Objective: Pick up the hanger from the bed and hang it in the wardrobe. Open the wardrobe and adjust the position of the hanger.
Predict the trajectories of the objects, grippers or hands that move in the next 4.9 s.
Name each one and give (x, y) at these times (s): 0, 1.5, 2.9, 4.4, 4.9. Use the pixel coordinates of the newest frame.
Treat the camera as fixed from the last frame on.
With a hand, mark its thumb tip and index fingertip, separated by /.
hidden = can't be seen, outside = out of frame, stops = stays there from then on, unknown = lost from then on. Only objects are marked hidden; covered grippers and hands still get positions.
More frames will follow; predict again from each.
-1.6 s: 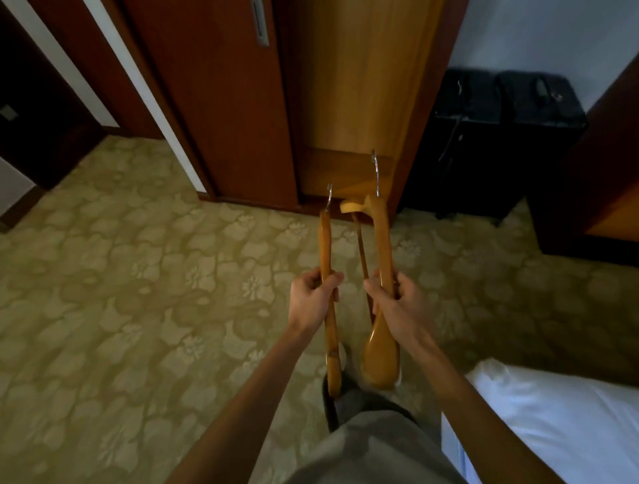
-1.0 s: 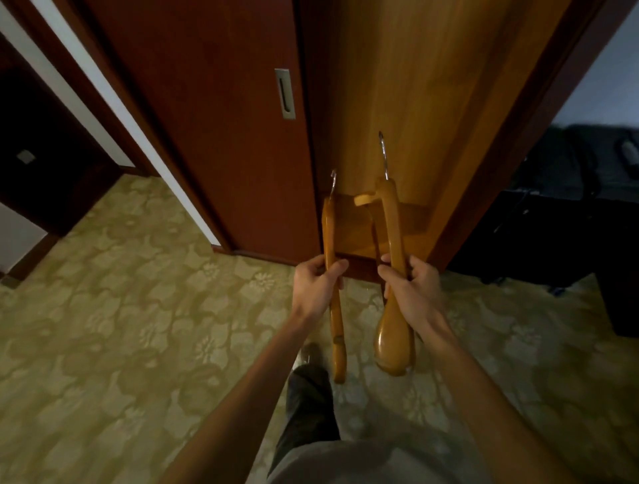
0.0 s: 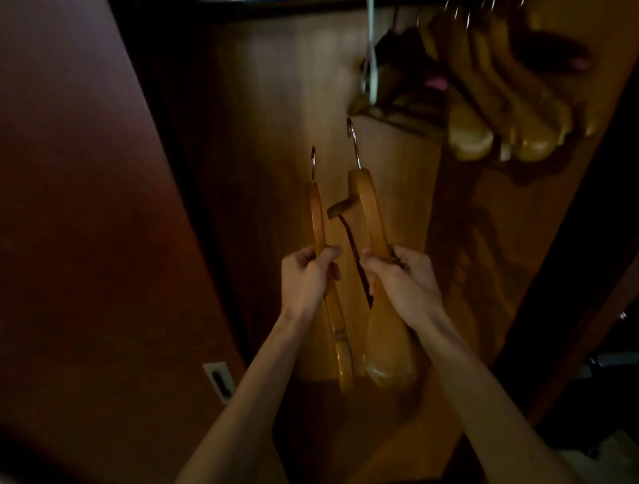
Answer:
slim wooden hanger: (326, 267) (341, 94) hidden hidden hidden
wide-shouldered wooden hanger: (377, 257) (370, 98) (378, 164) stops
left hand: (338, 246)/(343, 263) (344, 64)/(352, 78) (340, 305)/(342, 318) unknown
right hand: (365, 254)/(362, 264) (361, 92)/(367, 94) (332, 342)/(326, 347) unknown

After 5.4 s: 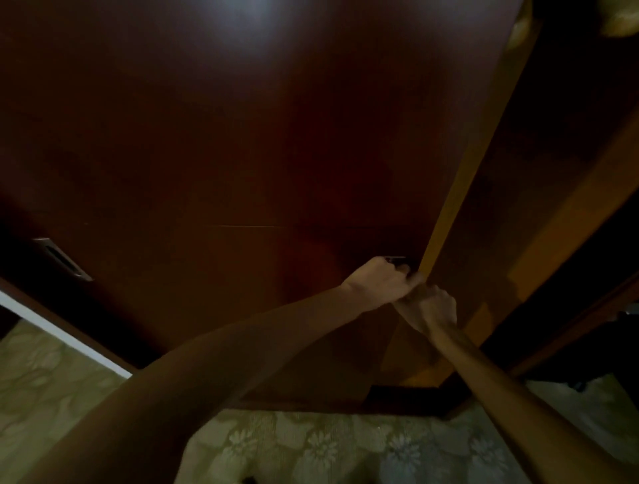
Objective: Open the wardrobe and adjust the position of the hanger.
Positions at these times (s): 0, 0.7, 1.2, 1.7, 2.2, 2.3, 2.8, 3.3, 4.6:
dark red sliding wardrobe door: (329, 200) (195, 219) stops
dark red sliding wardrobe door: (105, 190) (105, 190) (121, 205) (127, 206) (150, 204) (160, 206) (214, 200) (256, 198) (310, 144)
left hand: (395, 283)/(420, 267) (100, 267)/(98, 268) (51, 272)/(50, 271) (77, 261)/(66, 266) (113, 265)/(101, 266) (125, 264)/(111, 266) (189, 263)/(169, 271) (245, 264)/(218, 277) (265, 223)/(270, 214)
right hand: (400, 287)/(412, 294) (103, 290)/(117, 291) (100, 261)/(113, 283) (117, 264)/(125, 285) (139, 264)/(144, 286) (148, 263)/(155, 285) (206, 265)/(215, 288) (267, 268)/(278, 290) (261, 236)/(268, 257)

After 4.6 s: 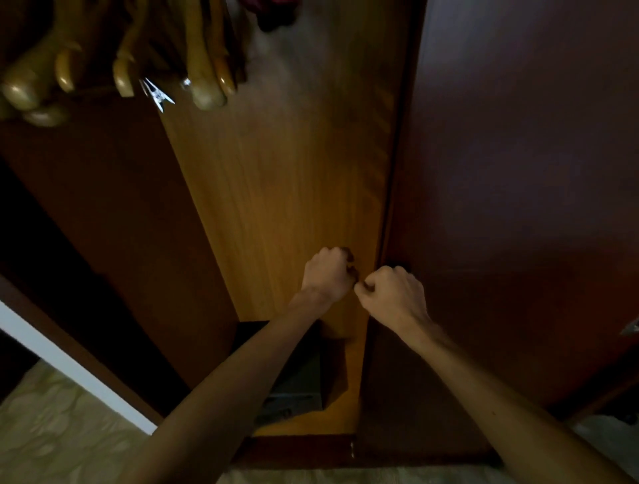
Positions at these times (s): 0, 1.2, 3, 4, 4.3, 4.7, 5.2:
red satin padded hanger: (280, 14) outside (223, 280) (268, 286) (336, 245) (333, 125) (307, 18)
red satin padded hanger: (257, 7) outside (200, 259) (277, 274) (331, 253) (341, 121) outside
left hand: (351, 267)/(351, 258) outside (177, 280)/(187, 275) (234, 266)/(237, 271) (286, 207)/(295, 208) (293, 55)/(298, 73) outside
right hand: (358, 281)/(371, 303) outside (233, 286)/(243, 261) (240, 261)/(253, 267) (299, 216)/(299, 225) (303, 88)/(313, 107) outside

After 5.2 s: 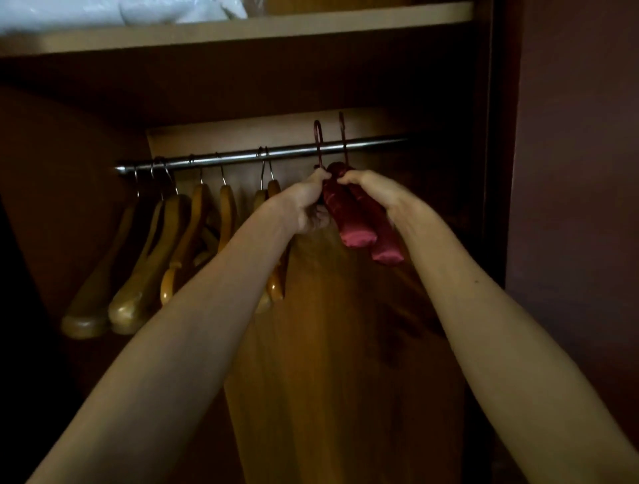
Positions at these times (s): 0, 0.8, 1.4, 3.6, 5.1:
red satin padded hanger: (369, 212) (363, 209) (378, 199) stops
orange-brown wooden hanger: (277, 234) (277, 234) (262, 234) (253, 471) outside
pale wooden hanger: (260, 205) (260, 205) (245, 256) (238, 452) outside
left hand: (331, 178)/(330, 192) (321, 188)/(325, 199) (269, 203)/(257, 213) outside (300, 431)/(298, 447)
right hand: (337, 184)/(336, 191) (343, 188)/(350, 198) (256, 228)/(264, 210) (310, 453)/(311, 395) (308, 445)/(308, 441)

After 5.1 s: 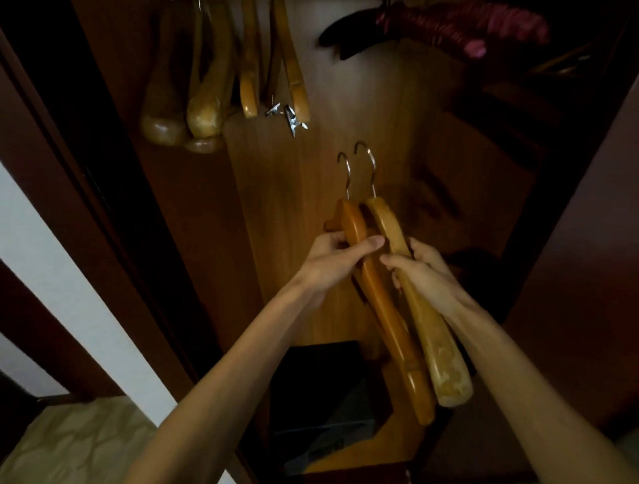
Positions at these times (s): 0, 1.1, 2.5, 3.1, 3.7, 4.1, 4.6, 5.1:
orange-brown wooden hanger: (374, 284) (362, 32) (344, 45) stops
pale wooden hanger: (414, 284) (394, 46) (390, 62) stops
wooden hanger with metal clips: (290, 65) (290, 65) (273, 52) (286, 51) (303, 114) (319, 265) (317, 305) (355, 279)
glossy orange wooden hanger: (251, 60) (251, 60) (241, 71) (266, 54) (279, 111) (304, 265) (304, 300) (340, 264)
left hand: (380, 242)/(376, 255) outside/(362, 7) (269, 30)/(247, 29) (282, 38)/(286, 51) (318, 91)/(315, 102) (332, 241)/(326, 249) (324, 306)/(323, 315) (327, 288)/(324, 283)
right hand: (382, 257)/(379, 256) (365, 12)/(366, 32) (266, 54)/(284, 28) (274, 96)/(291, 58) (301, 136)/(303, 113) (340, 234)/(343, 220) (348, 286)/(338, 260) (351, 285)/(376, 261)

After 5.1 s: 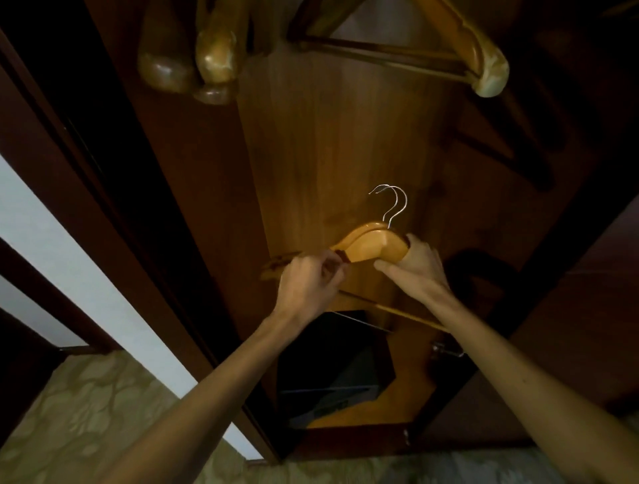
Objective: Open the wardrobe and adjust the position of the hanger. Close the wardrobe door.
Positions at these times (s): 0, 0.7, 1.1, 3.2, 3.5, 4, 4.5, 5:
wooden hanger with metal clips: (374, 254) (398, 351) (381, 318) outside outside (322, 46) stops
glossy orange wooden hanger: (357, 237) (415, 338) (426, 323) outside outside (375, 35) stops
left hand: (347, 265)/(344, 259) (396, 325)/(394, 319) (395, 289)/(392, 283) outside (327, 28)/(312, 30) (386, 243)/(395, 245) (540, 265)/(518, 261) (538, 272)/(510, 270)
right hand: (372, 263)/(400, 237) (376, 291)/(372, 288) (385, 273)/(382, 262) outside outside (404, 237)/(401, 226) (492, 297)/(497, 299) (500, 315)/(497, 297)

